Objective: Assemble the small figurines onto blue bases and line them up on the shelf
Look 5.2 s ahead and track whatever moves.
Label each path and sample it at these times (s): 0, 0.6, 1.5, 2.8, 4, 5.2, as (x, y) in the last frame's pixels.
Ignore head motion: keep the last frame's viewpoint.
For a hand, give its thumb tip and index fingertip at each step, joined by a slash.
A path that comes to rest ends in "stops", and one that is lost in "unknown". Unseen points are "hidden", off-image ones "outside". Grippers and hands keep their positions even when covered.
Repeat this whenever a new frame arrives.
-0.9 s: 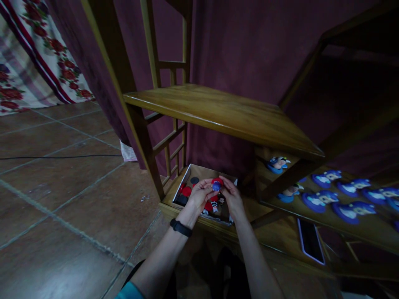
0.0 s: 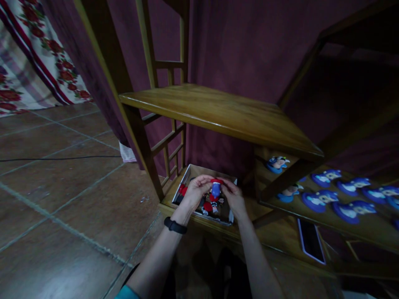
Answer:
white and purple figurine: (216, 189) (213, 191) (213, 189) (215, 182) (216, 182) (210, 181)
red round base: (216, 181) (214, 183) (212, 194) (214, 189) (211, 178) (211, 188)
right hand: (222, 186)/(218, 179) (219, 187)/(215, 184) (217, 189)/(215, 188) (218, 187)/(217, 182) (214, 183)/(216, 179) (217, 186)/(215, 183)

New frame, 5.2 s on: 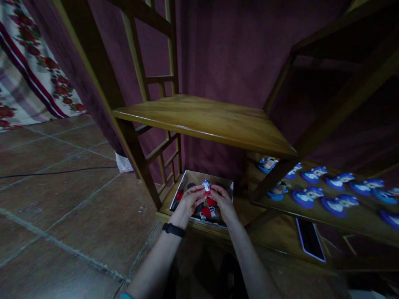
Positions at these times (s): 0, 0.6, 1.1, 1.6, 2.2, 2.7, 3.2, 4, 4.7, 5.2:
white and purple figurine: (206, 185) (210, 187) (209, 185) (209, 186) (207, 185) (206, 186) (206, 186) (212, 251) (221, 272) (219, 276)
red round base: (207, 193) (209, 194) (208, 192) (208, 194) (207, 193) (206, 193) (206, 193) (211, 266) (220, 288) (217, 291)
left hand: (206, 191)/(205, 187) (208, 191)/(208, 189) (209, 191)/(206, 188) (208, 191)/(205, 189) (206, 191)/(204, 188) (206, 191)/(203, 189) (206, 192)/(203, 190) (212, 270)/(206, 257) (221, 296)/(214, 274) outside/(211, 280)
right hand: (213, 191)/(212, 187) (212, 193)/(214, 190) (211, 192)/(211, 187) (211, 194)/(210, 188) (209, 195)/(210, 188) (209, 194)/(209, 190) (210, 194)/(210, 191) (220, 271)/(218, 258) (228, 295)/(227, 283) outside/(224, 284)

